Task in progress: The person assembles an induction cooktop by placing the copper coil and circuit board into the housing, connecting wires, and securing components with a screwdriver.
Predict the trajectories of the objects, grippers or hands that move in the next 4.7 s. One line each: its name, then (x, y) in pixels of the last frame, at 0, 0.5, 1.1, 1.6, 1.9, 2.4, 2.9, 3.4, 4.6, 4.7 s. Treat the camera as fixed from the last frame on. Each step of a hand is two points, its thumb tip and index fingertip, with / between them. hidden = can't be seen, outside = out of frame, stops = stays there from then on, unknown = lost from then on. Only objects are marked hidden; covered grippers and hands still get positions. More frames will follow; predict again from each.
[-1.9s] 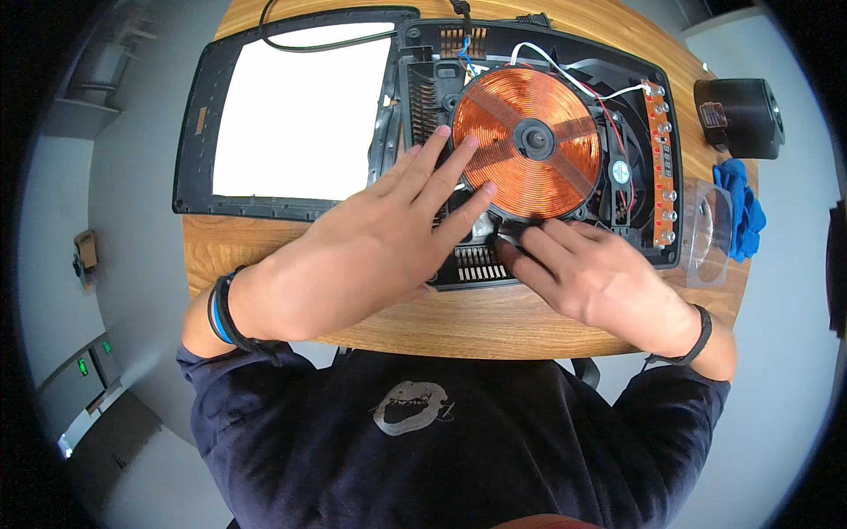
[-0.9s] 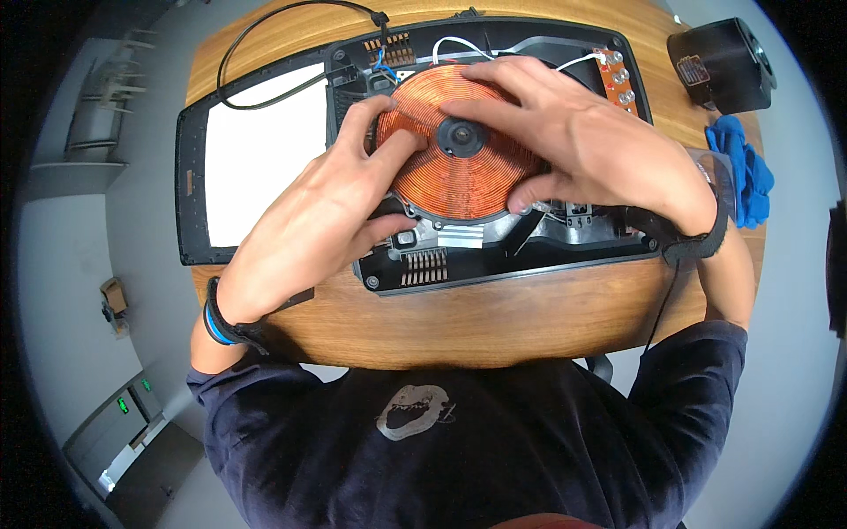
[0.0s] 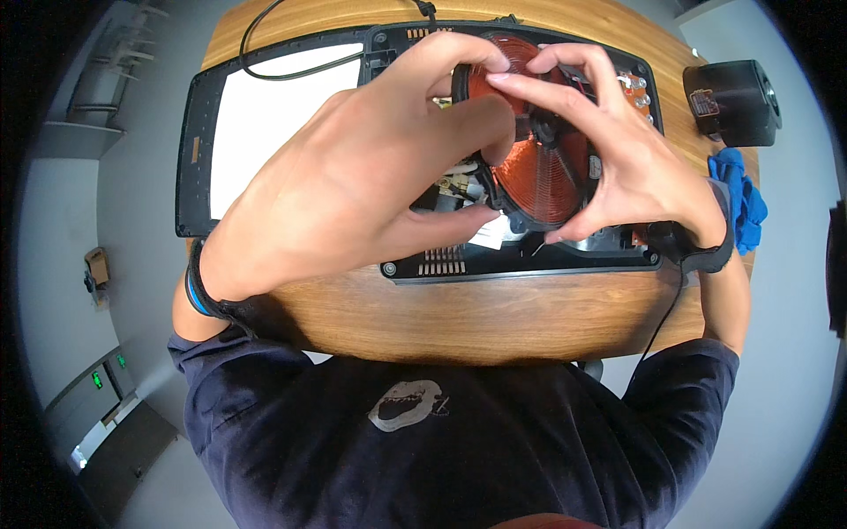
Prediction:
round copper induction coil: (532, 132) (553, 139) (562, 161) (552, 181) (549, 173) (546, 167) (548, 173) (562, 155) stops
main circuit board with heat sink: (459, 189) (459, 189) (459, 189) (484, 145) (480, 139) (480, 134) (489, 137) (477, 136) (472, 142) (472, 143)
left hand: (464, 204)/(474, 158) (494, 174)/(500, 135) (495, 173)/(525, 108) (416, 146)/(474, 130) (423, 146)/(475, 115) (449, 157)/(472, 108) (456, 172)/(471, 117) (444, 165)/(452, 115) (434, 156)/(452, 138) (433, 156)/(451, 138)
right hand: (563, 226)/(499, 95) (578, 236)/(531, 91) (573, 248)/(518, 109) (581, 272)/(490, 158) (582, 265)/(487, 156) (567, 259)/(489, 169) (576, 258)/(500, 171) (563, 253)/(527, 144) (566, 242)/(521, 144) (565, 242)/(521, 143)

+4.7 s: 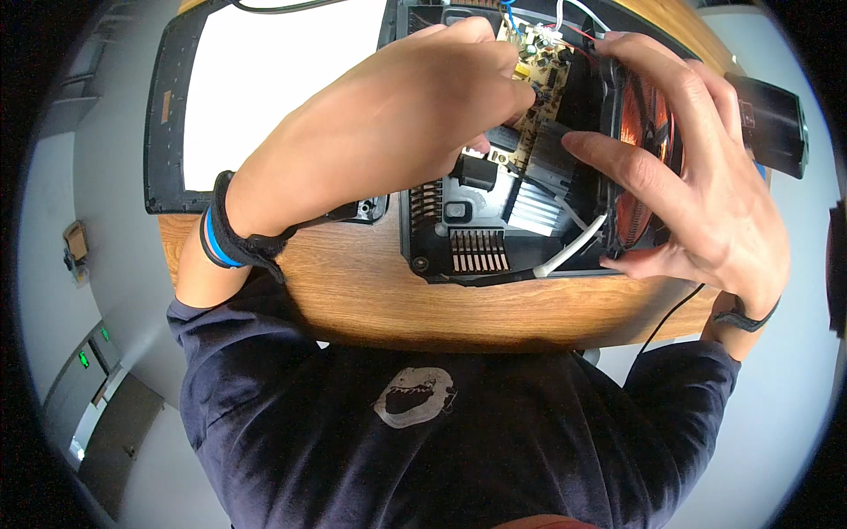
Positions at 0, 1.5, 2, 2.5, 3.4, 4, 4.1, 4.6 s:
round copper induction coil: (638, 156) (614, 163) (603, 160) (595, 155) (589, 156) (582, 154) (581, 156) (599, 159)
main circuit board with heat sink: (532, 116) (546, 97) (534, 92) (524, 76) (519, 73) (518, 85) (532, 62) (532, 62)
left hand: (479, 123)/(508, 106) (500, 204)/(513, 153) (492, 211)/(508, 144) (495, 218)/(514, 142) (484, 217)/(494, 151) (459, 174)/(490, 117) (462, 172)/(490, 120) (451, 179)/(463, 139)
right hand: (621, 249)/(601, 134) (628, 270)/(572, 178) (624, 269)/(565, 180) (610, 260)/(545, 172) (585, 221)/(534, 173) (579, 245)/(527, 160) (568, 241)/(525, 157) (726, 191)/(734, 182)

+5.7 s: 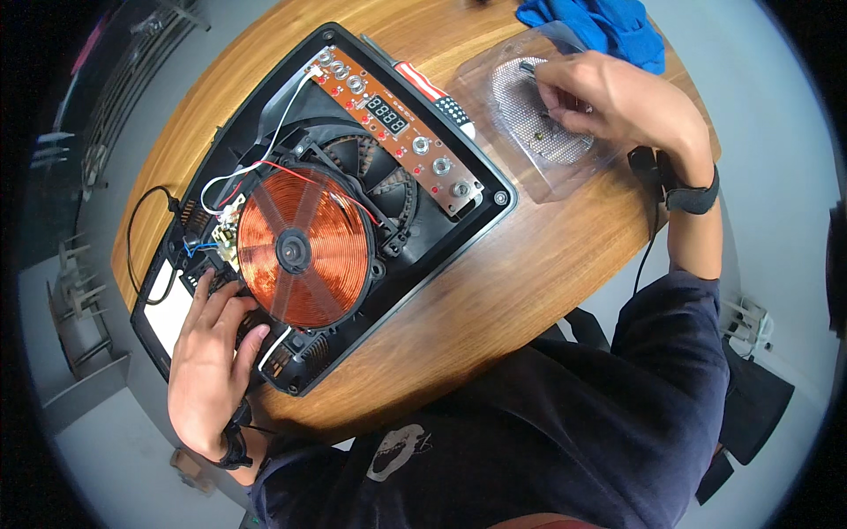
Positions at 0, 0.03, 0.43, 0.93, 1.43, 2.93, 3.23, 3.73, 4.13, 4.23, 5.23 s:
small metal screw: hidden hidden hidden hidden hidden (527, 100) (527, 100) (527, 100) (516, 110) (512, 113) (457, 163)
left hand: (257, 333)/(246, 308) (258, 332)/(246, 309) (260, 330)/(245, 310) (261, 327)/(245, 309) (261, 326)/(245, 310) (263, 331)/(245, 309) (263, 331)/(246, 309) (262, 330)/(245, 311) (261, 330)/(244, 311) (261, 331)/(245, 312) (337, 265)/(339, 213)
right hand: (560, 112)/(562, 99) (561, 111)/(563, 98) (557, 118)/(553, 100) (546, 134)/(525, 110) (543, 138)/(534, 121) (560, 104)/(559, 89) (562, 106)/(562, 90) (566, 131)/(560, 110) (564, 125)/(565, 109) (564, 125)/(565, 109) (463, 169)/(466, 149)

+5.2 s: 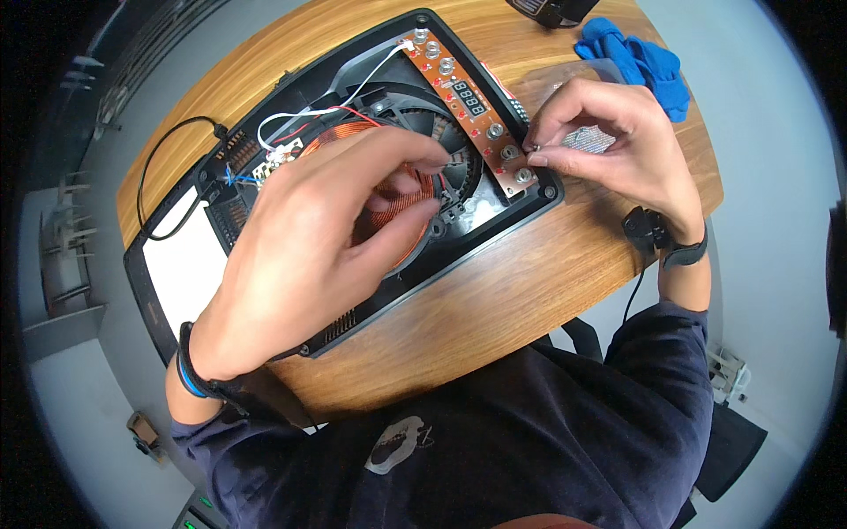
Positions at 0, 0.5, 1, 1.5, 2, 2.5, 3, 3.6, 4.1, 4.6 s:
screwdriver with stars-and-stripes handle: (500, 87) (500, 87) (500, 87) (500, 87) (506, 72) (508, 37) (373, 93) (338, 173) stops
small metal screw: (533, 148) (477, 218) (393, 205) (326, 226) (277, 257) (256, 240) (259, 215) (258, 227) (268, 227) (266, 225)
left hand: (412, 210)/(432, 161) (454, 222)/(449, 207) (378, 210)/(371, 207) (311, 237)/(304, 235) (265, 279)/(252, 278) (247, 256)/(242, 246) (245, 237)/(244, 219) (252, 250)/(243, 228) stops
right hand: (534, 155)/(541, 139) (494, 232)/(494, 198) (583, 96)/(592, 82) (546, 106)/(528, 82) (517, 76)/(510, 52) (509, 46)/(508, 25) (407, 104)/(377, 61) (386, 178)/(343, 138) (383, 182)/(341, 143) (382, 184)/(342, 144)

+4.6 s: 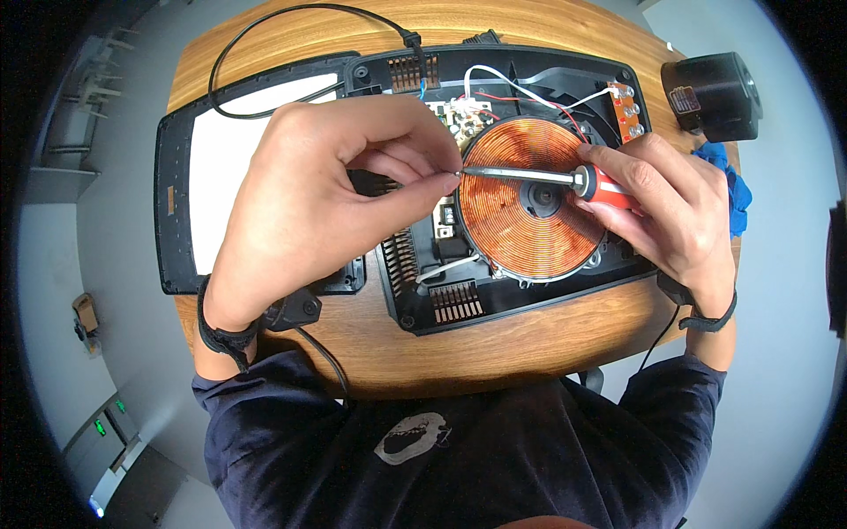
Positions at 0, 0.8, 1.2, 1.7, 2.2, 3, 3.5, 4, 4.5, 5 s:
main circuit board with heat sink: (451, 192) (451, 192) (449, 166) (452, 158) (450, 155) (450, 158) (449, 157) (448, 158) (449, 168) (449, 168)
screwdriver with stars-and-stripes handle: (586, 183) (592, 165) (574, 95) (520, 70) (510, 65) (501, 65) (494, 65) (485, 64) (450, 63) (433, 48)
small metal screw: (459, 172) (469, 147) (464, 92) (439, 90) (438, 89) (434, 93) (432, 94) hidden hidden hidden
left hand: (437, 189)/(437, 166) (415, 199)/(426, 154) (393, 233)/(447, 160) (395, 241)/(440, 172) (395, 236)/(449, 159) (391, 250)/(448, 165) (394, 250)/(453, 163) (393, 249)/(450, 162) (402, 239)/(446, 160) (407, 238)/(451, 160)
right hand: (590, 204)/(591, 155) (599, 191)/(599, 144) (612, 122)/(600, 81) (571, 88)/(549, 56) (559, 83)/(534, 51) (547, 77)/(516, 48) (538, 74)/(503, 45) (524, 72)/(485, 45) (489, 55)/(444, 32) (476, 26)/(432, 16)

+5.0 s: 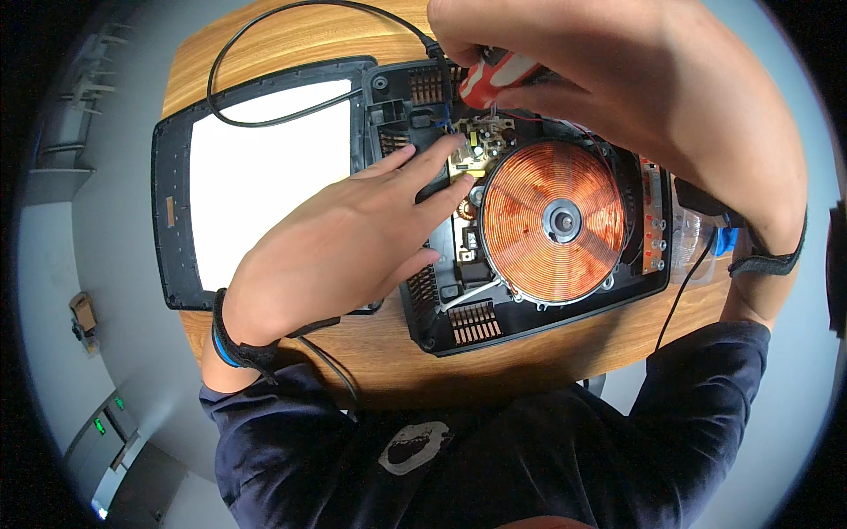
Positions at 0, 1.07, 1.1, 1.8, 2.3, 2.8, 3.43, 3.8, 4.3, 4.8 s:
screwdriver with stars-and-stripes handle: (482, 86) (478, 78) (479, 77) (506, 82) (493, 83) (476, 89) (494, 84) (512, 88) (538, 93) (598, 162)
left hand: (422, 257)/(468, 177) (423, 252)/(469, 176) (423, 252)/(469, 176) (420, 252)/(470, 176) (420, 251)/(468, 177) (425, 248)/(476, 175) (419, 246)/(468, 174) (422, 250)/(469, 178) (423, 248)/(464, 180) (454, 179)/(455, 136)
right hand: (522, 55)/(469, 35) (518, 75)/(529, 25) (518, 78)/(530, 27) (514, 63)/(571, 18) (534, 87)/(521, 49) (536, 87)/(536, 20) (491, 57)/(534, 7) (533, 105)/(544, 56) (580, 99)/(581, 58) (645, 181)/(656, 143)

